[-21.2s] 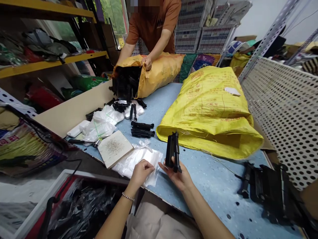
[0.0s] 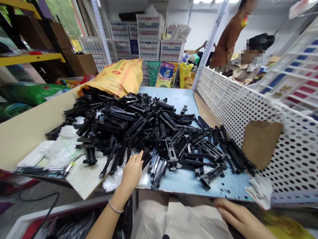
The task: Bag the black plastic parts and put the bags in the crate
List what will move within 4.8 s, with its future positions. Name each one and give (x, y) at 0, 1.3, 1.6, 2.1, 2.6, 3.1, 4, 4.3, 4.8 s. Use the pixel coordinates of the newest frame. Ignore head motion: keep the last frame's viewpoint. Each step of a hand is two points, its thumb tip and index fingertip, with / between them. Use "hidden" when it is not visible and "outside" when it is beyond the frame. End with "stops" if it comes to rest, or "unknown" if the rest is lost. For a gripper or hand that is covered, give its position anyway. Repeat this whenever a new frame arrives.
handful of black plastic parts: (158, 169) (158, 169) (157, 162) (149, 133) hidden hidden hidden hidden hidden
black plastic bracket: (213, 176) (213, 176) (213, 176) (196, 172) (189, 163) (200, 158) (164, 171) (177, 154) (177, 145)
left hand: (140, 162)/(143, 152) (164, 170)/(160, 155) (162, 166)/(162, 156) (164, 136)/(158, 127) (145, 106)/(134, 93) (184, 162)/(180, 147) (166, 161)/(162, 160) (178, 146)/(175, 145) (180, 138)/(177, 140)
right hand: (218, 207)/(213, 195) (163, 111)/(163, 108) (206, 152)/(196, 146) (202, 174)/(195, 164) (191, 165)/(188, 162) (200, 153)/(196, 153) (185, 160)/(178, 150) (189, 153)/(183, 141) (192, 144)/(188, 132)

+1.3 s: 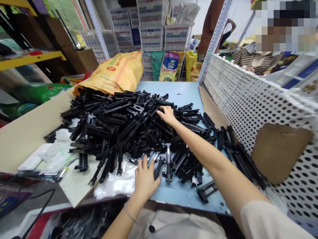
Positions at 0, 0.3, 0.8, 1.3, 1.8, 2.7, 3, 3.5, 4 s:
handful of black plastic parts: (157, 166) (156, 163) (145, 135) hidden hidden hidden hidden hidden hidden
black plastic bracket: (208, 191) (208, 191) (192, 183) (185, 172) (197, 169) (154, 182) (172, 162) (172, 152) (168, 175)
left hand: (158, 178)/(154, 161) (156, 174)/(157, 162) (155, 145)/(149, 134) (137, 108)/(124, 94) (179, 173)/(175, 155) (157, 171)/(155, 168) (173, 153)/(172, 151) (176, 145)/(174, 145) (170, 163)/(172, 167)
right hand: (158, 112)/(160, 109) (203, 165)/(193, 156) (200, 185)/(192, 174) (188, 174)/(185, 170) (197, 164)/(194, 162) (181, 169)/(174, 157) (187, 160)/(180, 146) (191, 149)/(187, 136) (176, 168)/(177, 177)

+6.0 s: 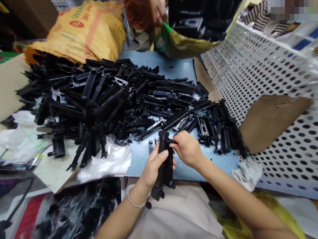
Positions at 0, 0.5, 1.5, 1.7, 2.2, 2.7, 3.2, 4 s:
black plastic bracket: (166, 163) (154, 159) (149, 159) (148, 160) (149, 158) (157, 170) (148, 162) (170, 144)
black plastic bracket: (160, 166) (151, 158) hidden hidden hidden hidden hidden hidden
black plastic bracket: (151, 129) (151, 129) (151, 129) (147, 133) (142, 126) (150, 174) (142, 162) (170, 141)
left hand: (168, 150)/(171, 145) (154, 143)/(156, 145) (142, 150)/(139, 141) (147, 152)/(140, 141) (152, 152)/(141, 138) (157, 152)/(159, 144) (145, 143)/(148, 141) (170, 159)/(155, 136)
right hand: (171, 144)/(172, 142) (160, 179)/(163, 173) (180, 95)/(172, 107) (159, 124)/(158, 121) (162, 133)/(160, 129) (160, 146)/(160, 143) (154, 180)/(160, 178) (182, 143)/(179, 135)

